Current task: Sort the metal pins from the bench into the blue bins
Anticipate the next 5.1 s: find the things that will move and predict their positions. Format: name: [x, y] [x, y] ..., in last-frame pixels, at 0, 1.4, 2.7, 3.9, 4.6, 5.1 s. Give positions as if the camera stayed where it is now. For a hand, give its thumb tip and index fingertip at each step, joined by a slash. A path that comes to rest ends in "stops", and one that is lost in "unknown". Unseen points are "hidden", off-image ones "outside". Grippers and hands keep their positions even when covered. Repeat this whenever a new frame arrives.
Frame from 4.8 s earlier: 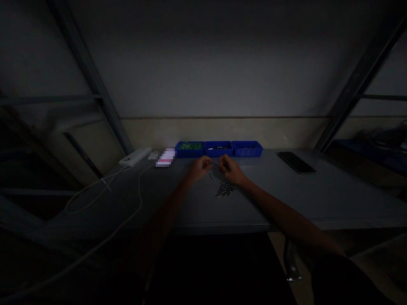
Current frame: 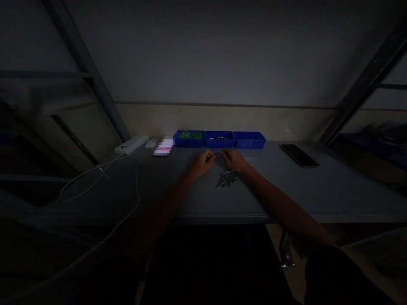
metal pin: hidden hidden hidden hidden [221, 167] [215, 157]
left hand: [215, 156]/[214, 159] [211, 158]/[212, 160] [210, 158]/[212, 159] [209, 154]/[210, 151] [217, 166]/[219, 169] [213, 158]/[214, 159]
right hand: [220, 153]/[221, 158] [220, 160]/[217, 161] [217, 158]/[217, 159] [220, 151]/[220, 151] [227, 151]/[229, 150] [218, 158]/[216, 159]

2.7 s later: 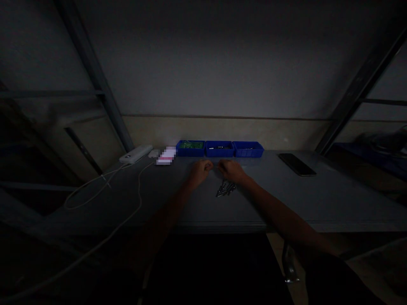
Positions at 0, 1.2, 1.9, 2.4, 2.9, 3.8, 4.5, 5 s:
metal pin: hidden hidden [222, 176] [216, 167] [217, 163] [251, 136] hidden hidden
left hand: [211, 167]/[213, 168] [210, 163]/[211, 160] [218, 175]/[220, 178] [214, 167]/[215, 168] [215, 167]/[215, 167] [221, 179]/[222, 181] [212, 165]/[214, 168] [214, 166]/[214, 165]
right hand: [218, 168]/[218, 168] [221, 160]/[221, 160] [228, 160]/[229, 160] [219, 167]/[217, 169] [219, 163]/[222, 170] [256, 136]/[266, 132] [219, 168]/[216, 167] [220, 164]/[220, 167]

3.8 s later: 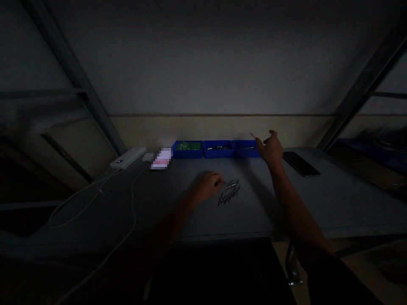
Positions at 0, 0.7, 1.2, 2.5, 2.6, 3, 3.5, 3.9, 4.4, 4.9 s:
metal pin: hidden hidden hidden hidden hidden hidden hidden [229, 185] [217, 170] [217, 165]
left hand: [222, 183]/[223, 185] [212, 169]/[215, 172] [214, 170]/[214, 169] [216, 170]/[218, 169] [215, 169]/[217, 170] [212, 166]/[211, 175] [217, 168]/[217, 174] [229, 190]/[227, 188] [216, 170]/[217, 174] [214, 165]/[215, 170]
right hand: [258, 136]/[269, 131] [220, 173]/[216, 171] [221, 167]/[220, 171] [222, 163]/[223, 169] [222, 164]/[222, 170] [221, 167]/[219, 165] [226, 160]/[226, 163] [257, 140]/[261, 146] [221, 171]/[220, 171] [219, 167]/[219, 168]

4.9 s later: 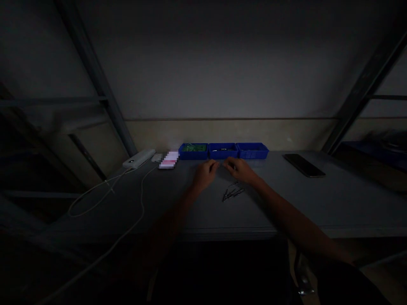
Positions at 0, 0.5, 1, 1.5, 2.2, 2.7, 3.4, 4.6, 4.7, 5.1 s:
metal pin: [221, 164] [253, 138] hidden hidden hidden hidden hidden hidden hidden hidden
metal pin: hidden hidden [220, 170] [220, 169] [232, 150] hidden hidden hidden hidden hidden
left hand: [218, 164]/[219, 168] [233, 185]/[232, 186] [219, 174]/[220, 176] [217, 170]/[217, 172] [224, 170]/[226, 170] [228, 170]/[228, 174] [226, 166]/[226, 167] [215, 167]/[218, 170] [215, 165]/[218, 168] [217, 165]/[219, 167]
right hand: [223, 165]/[223, 167] [252, 144]/[260, 139] [223, 167]/[223, 165] [224, 167]/[222, 170] [235, 150]/[234, 152] [237, 162]/[236, 163] [231, 162]/[231, 169] [223, 169]/[222, 170] [224, 170]/[222, 169] [224, 163]/[226, 165]

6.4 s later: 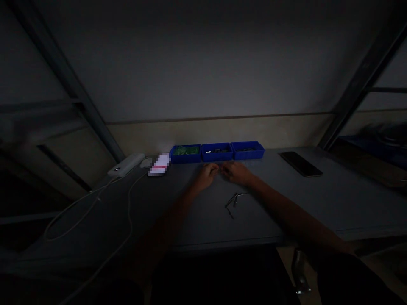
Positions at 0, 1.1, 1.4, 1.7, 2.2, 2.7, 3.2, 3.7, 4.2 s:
metal pin: [221, 169] [250, 153] hidden hidden hidden hidden hidden hidden hidden
metal pin: [235, 202] [230, 198] [228, 189] [221, 174] [219, 168] [250, 147] hidden hidden hidden
metal pin: [231, 198] [231, 198] [231, 198] [231, 198] [231, 198] [233, 194] [217, 174] [219, 169] [252, 139]
left hand: [217, 170]/[221, 171] [234, 193]/[235, 195] [225, 190]/[226, 190] [218, 175]/[220, 177] [216, 169]/[218, 174] [235, 200]/[233, 198] [213, 175]/[215, 178] [216, 170]/[216, 176] [227, 208]/[225, 203]
right hand: [223, 174]/[221, 173] [248, 152]/[254, 143] [229, 167]/[229, 164] [225, 178]/[223, 177] [223, 172]/[224, 173] [251, 147]/[256, 148] [222, 176]/[219, 175] [221, 171]/[222, 173] [251, 145]/[258, 145]

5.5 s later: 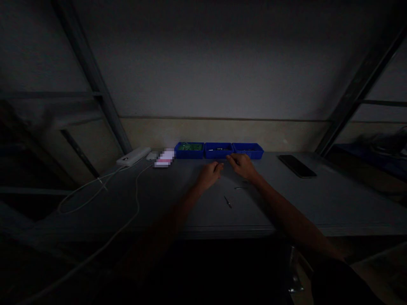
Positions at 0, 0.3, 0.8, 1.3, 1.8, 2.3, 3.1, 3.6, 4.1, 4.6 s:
metal pin: [226, 159] [253, 143] hidden hidden hidden hidden hidden hidden hidden hidden
metal pin: [239, 187] [237, 186] [218, 167] [220, 164] [222, 161] [248, 149] hidden hidden hidden hidden
metal pin: [228, 202] [228, 202] [228, 202] [228, 202] [228, 202] [229, 203] [219, 161] [229, 150] hidden hidden
metal pin: [246, 181] [246, 181] [246, 181] [246, 181] [246, 181] [246, 181] hidden hidden [252, 181] [221, 170]
left hand: [223, 165]/[224, 171] [239, 189]/[237, 189] [213, 165]/[214, 170] [216, 163]/[219, 171] [217, 162]/[219, 169] [226, 205]/[226, 206] [215, 163]/[215, 160] [219, 163]/[221, 169] [250, 184]/[248, 183] [218, 168]/[219, 171]
right hand: [227, 156]/[230, 165] [253, 143]/[258, 140] [222, 168]/[221, 170] [223, 165]/[223, 167] [225, 160]/[228, 167] [247, 147]/[257, 139] [220, 164]/[220, 166] [230, 151]/[231, 158] [251, 150]/[253, 154] [234, 154]/[229, 163]

